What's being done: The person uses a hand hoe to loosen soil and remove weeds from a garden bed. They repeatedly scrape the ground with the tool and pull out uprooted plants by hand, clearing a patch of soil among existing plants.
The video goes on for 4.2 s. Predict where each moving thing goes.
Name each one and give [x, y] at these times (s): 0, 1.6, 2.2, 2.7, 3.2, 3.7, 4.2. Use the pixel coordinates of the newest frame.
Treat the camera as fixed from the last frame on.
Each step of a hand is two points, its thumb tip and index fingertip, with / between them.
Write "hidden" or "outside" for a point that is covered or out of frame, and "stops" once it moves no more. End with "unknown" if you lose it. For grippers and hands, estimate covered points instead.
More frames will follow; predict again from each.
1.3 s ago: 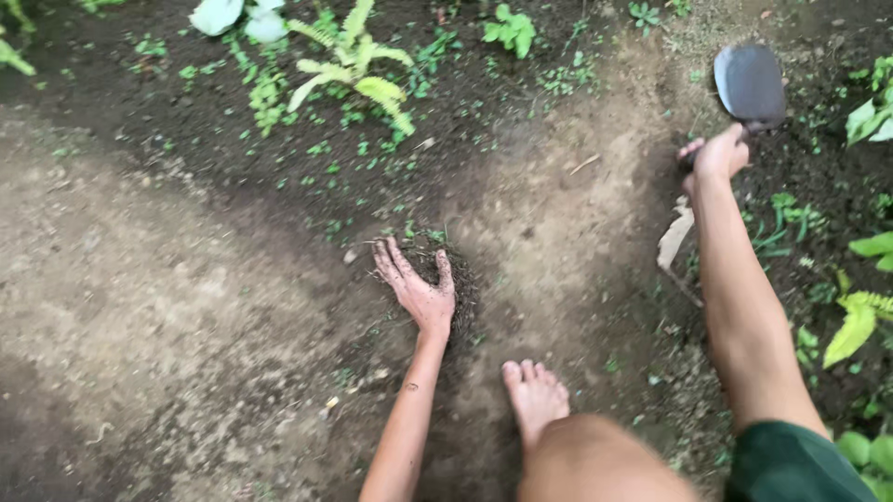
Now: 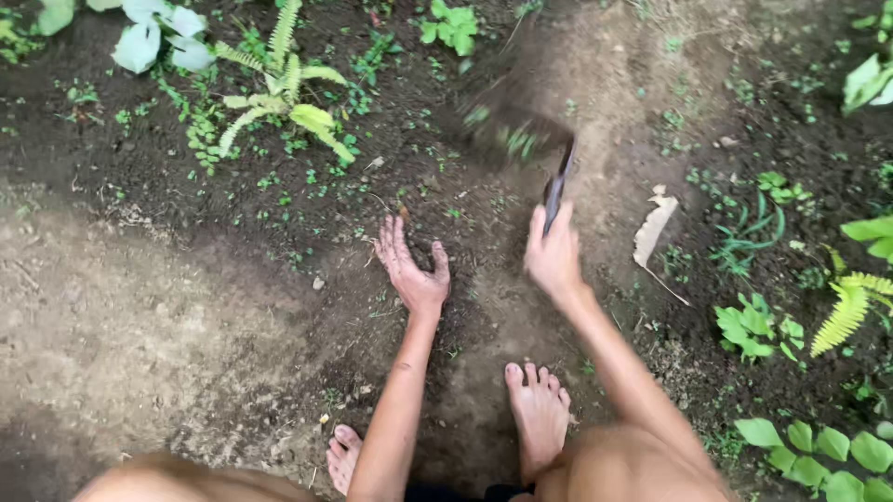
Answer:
hand hoe with dark handle: [558, 156] [685, 59] [693, 171] [658, 220] [625, 265] [651, 116] [727, 173]
left hand: [437, 242]/[394, 218] [580, 232]/[540, 177] [580, 235]/[549, 174] [579, 250]/[551, 194] [579, 248]/[544, 184] [581, 207]/[533, 149] [589, 249]/[562, 196]
right hand: [541, 199]/[554, 198] outside/[699, 8] [696, 207]/[687, 231] unknown

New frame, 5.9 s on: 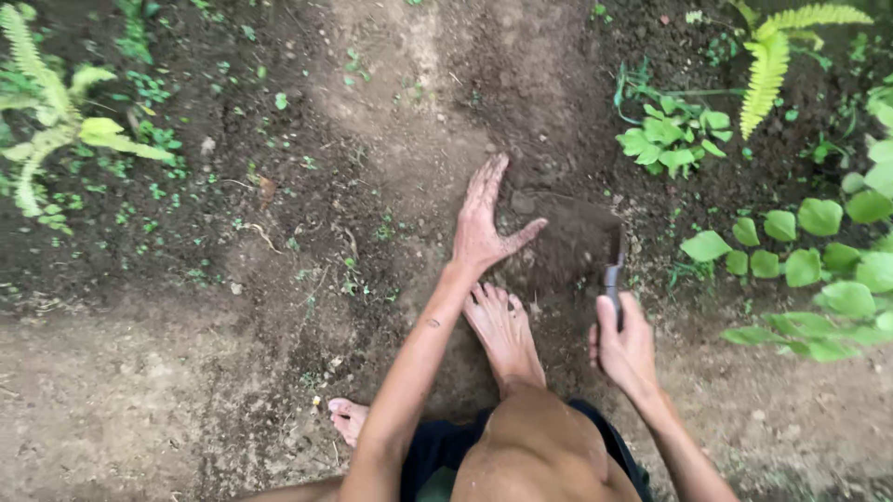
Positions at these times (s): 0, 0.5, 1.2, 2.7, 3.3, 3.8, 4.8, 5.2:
hand hoe with dark handle: [597, 244] [589, 90] [850, 166] [721, 210] [746, 218] [775, 246] [548, 112] [550, 111]
tuft of dark green grassy weed: [636, 92] [636, 92] [636, 92] outside [682, 35] [666, 273] [336, 140] [410, 257]
left hand: [542, 218]/[496, 152] [532, 209]/[451, 169] [684, 186]/[624, 96] [516, 41]/[505, 35] [639, 92]/[641, 35] [618, 281]/[656, 244] [337, 159]/[298, 117] [434, 299]/[432, 274]
right hand: [602, 293]/[601, 299] [587, 160]/[598, 170] [784, 260]/[768, 273] [704, 273]/[681, 281] [724, 285]/[690, 288] [751, 318]/[711, 315] [588, 191]/[573, 204] [591, 183]/[575, 201]

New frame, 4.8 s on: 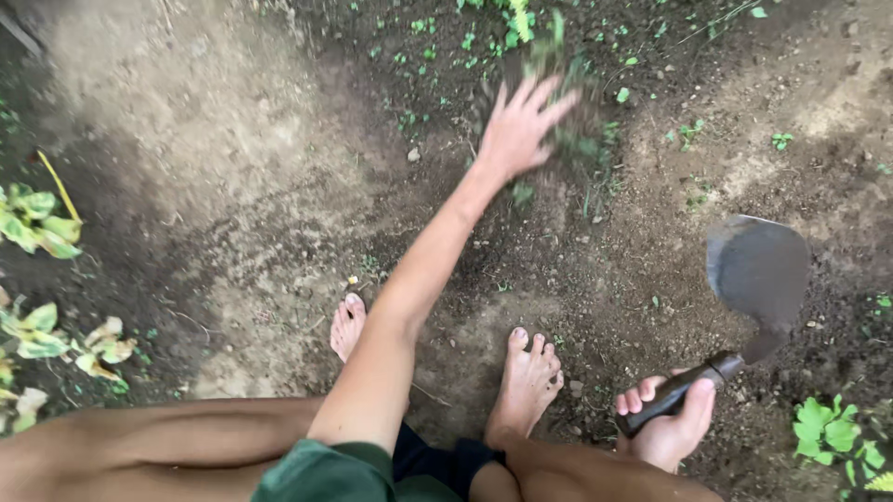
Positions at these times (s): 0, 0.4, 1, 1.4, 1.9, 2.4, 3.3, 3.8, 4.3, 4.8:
hand hoe with dark handle: [754, 310] [750, 308] [735, 304] [739, 294] [710, 298] [705, 303] [709, 327] [710, 336] [703, 323] [694, 324]
tuft of dark green grassy weed: [586, 146] [527, 272] [472, 99] [348, 74] [444, 33] [568, 78] [579, 77] [585, 76] [527, 33] [525, 49]
left hand: [559, 153]/[580, 100] [489, 308]/[515, 294] [439, 106]/[436, 92] [387, 65]/[360, 56] [458, 42]/[449, 21] [551, 83]/[554, 76] unknown
right hand: [714, 388]/[683, 378] [717, 383]/[683, 378] [713, 380]/[681, 375] [716, 369]/[687, 369] [696, 371]/[671, 373] [689, 375]/[667, 377] [682, 391]/[660, 394] [680, 398]/[660, 402] [674, 386]/[652, 387] [665, 388]/[646, 390]

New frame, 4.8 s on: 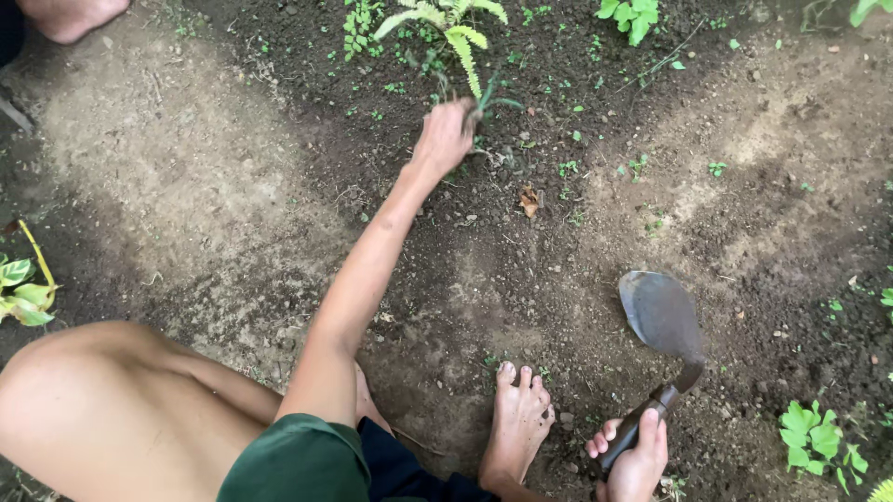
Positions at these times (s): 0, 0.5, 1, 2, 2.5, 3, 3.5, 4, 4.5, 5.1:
hand hoe with dark handle: [673, 346] [673, 332] [661, 329] [664, 338] [661, 338] [660, 345] [664, 352] [666, 346] [678, 356] [680, 359]
tuft of dark green grassy weed: [487, 106] [388, 74] [438, 61] [423, 90] [478, 135] [606, 141] [589, 236] [447, 371] stops
left hand: [468, 119]/[472, 118] [379, 103]/[382, 67] [438, 70]/[436, 65] [429, 93]/[421, 91] [510, 164]/[486, 134] [606, 153]/[600, 117] [593, 267]/[589, 273] [501, 373]/[537, 364] [485, 394]/[514, 386] [580, 149]/[593, 115]
right hand: [655, 413]/[636, 418] [663, 399]/[648, 405] [651, 399]/[633, 403] [652, 405]/[637, 412] [650, 403]/[635, 411] [647, 413]/[630, 420] [650, 417]/[635, 423] [657, 413]/[640, 420] [665, 424]/[647, 426] [667, 425]/[645, 429]

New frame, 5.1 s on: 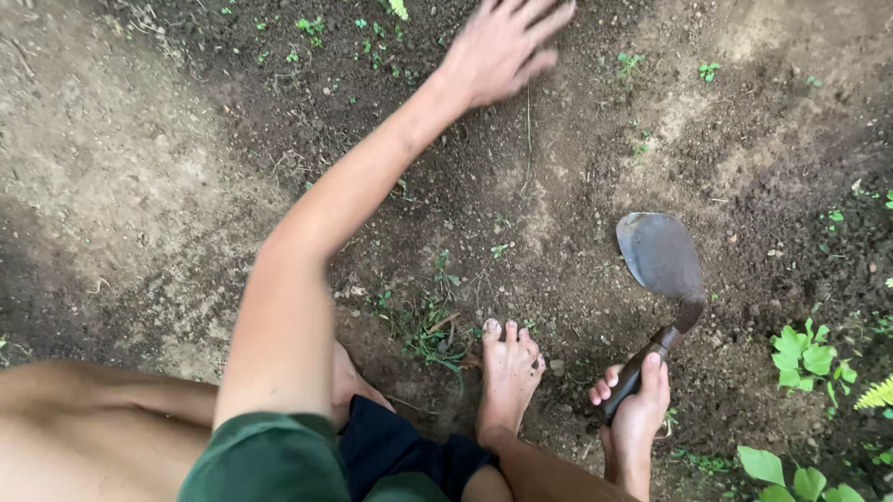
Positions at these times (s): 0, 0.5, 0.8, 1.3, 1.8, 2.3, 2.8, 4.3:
hand hoe with dark handle: [670, 287] [668, 266] [668, 258] [649, 277] [673, 301] [678, 306] [680, 302] [688, 226]
tuft of dark green grassy weed: [423, 329] [423, 329] [423, 329] [423, 329] [423, 329] [423, 329] [423, 329] [450, 302]
left hand: [548, 65]/[559, 18] [398, 158]/[402, 118] [280, 139]/[228, 133] [556, 179]/[532, 112] [665, 52]/outside [513, 237]/[534, 230] unknown
right hand: [658, 355]/[637, 361] [665, 335]/[645, 342] [664, 329]/[645, 336] [638, 345]/[621, 353] [655, 366]/[636, 370] [661, 371]/[643, 374] [661, 370]/[644, 374] [707, 303]/[677, 319]

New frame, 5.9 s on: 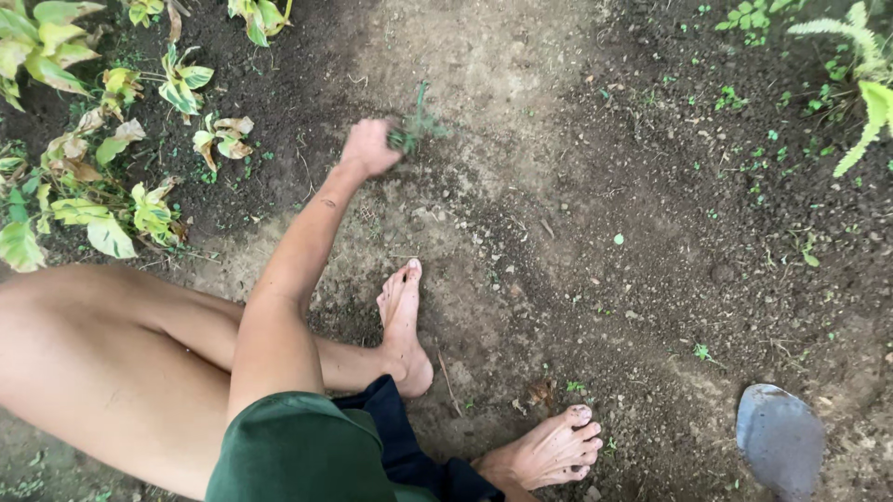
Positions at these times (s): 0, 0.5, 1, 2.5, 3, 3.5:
hand hoe with dark handle: hidden hidden [785, 491] outside outside outside
tuft of dark green grassy weed: [416, 125] outside hidden hidden hidden hidden
left hand: [406, 143]/[405, 128] outside [582, 72]/[559, 26] outside outside outside

